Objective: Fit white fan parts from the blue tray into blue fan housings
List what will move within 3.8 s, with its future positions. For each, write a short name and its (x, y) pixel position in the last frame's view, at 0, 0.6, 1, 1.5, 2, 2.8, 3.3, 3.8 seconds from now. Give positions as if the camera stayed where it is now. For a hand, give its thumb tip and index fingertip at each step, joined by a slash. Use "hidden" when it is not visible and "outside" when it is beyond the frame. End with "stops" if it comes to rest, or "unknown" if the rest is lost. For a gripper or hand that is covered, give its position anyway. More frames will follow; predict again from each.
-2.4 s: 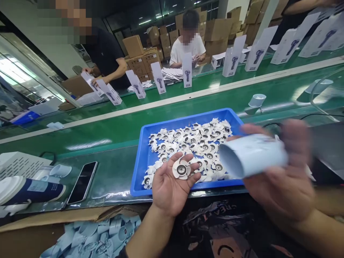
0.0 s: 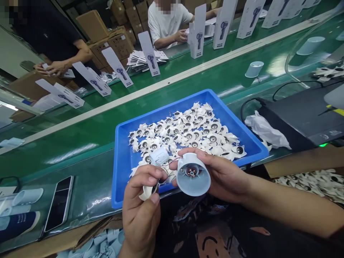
light blue fan housing: (192, 175) (195, 173) (189, 171) (194, 183) (196, 182) (172, 171) hidden hidden
white fan impeller: (149, 189) (150, 190) (155, 186) (156, 187) (153, 181) hidden hidden hidden
left hand: (157, 193)/(154, 184) (158, 191)/(155, 183) (164, 189)/(158, 170) (170, 190)/(164, 173) (163, 190)/(150, 171) (184, 183)/(169, 156) unknown
right hand: (197, 153)/(180, 155) (196, 152)/(180, 155) (198, 153)/(183, 159) (199, 158)/(181, 159) (199, 158)/(182, 159) (233, 155)/(209, 148) unknown

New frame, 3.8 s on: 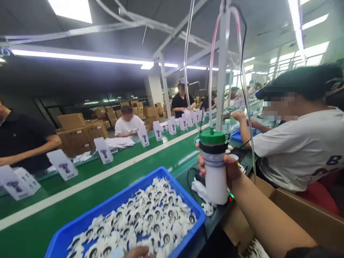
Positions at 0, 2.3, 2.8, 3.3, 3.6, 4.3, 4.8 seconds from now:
white fan impeller: hidden hidden hidden hidden hidden (148, 246) outside
left hand: (172, 233)/(161, 206) outside outside outside outside outside/(138, 256) outside/(138, 253)

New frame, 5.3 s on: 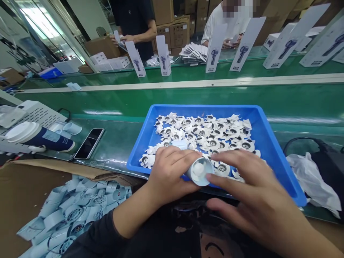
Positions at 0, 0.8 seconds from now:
left hand: (206, 176)/(201, 159) (209, 183)/(203, 161)

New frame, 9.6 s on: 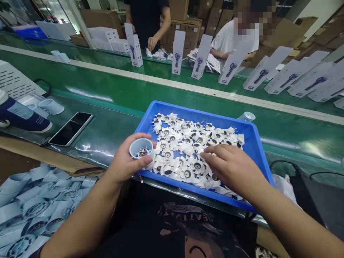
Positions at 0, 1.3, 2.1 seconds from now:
light blue fan housing: (142, 152) (121, 130) (196, 180)
white fan impeller: hidden (208, 157) (194, 182)
left hand: (154, 158)/(148, 139) (137, 136)/(130, 120) (203, 186)/(205, 168)

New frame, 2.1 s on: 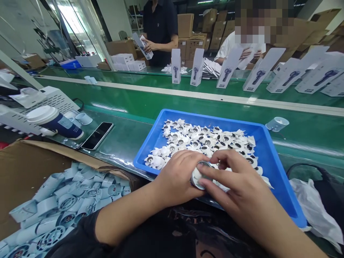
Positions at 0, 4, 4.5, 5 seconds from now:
light blue fan housing: (202, 176) (226, 112) stops
light blue fan housing: hidden (284, 209) (264, 196) (153, 161)
left hand: (208, 182)/(210, 164) outside/(311, 203) (283, 230)/(276, 171) (167, 169)/(161, 149)

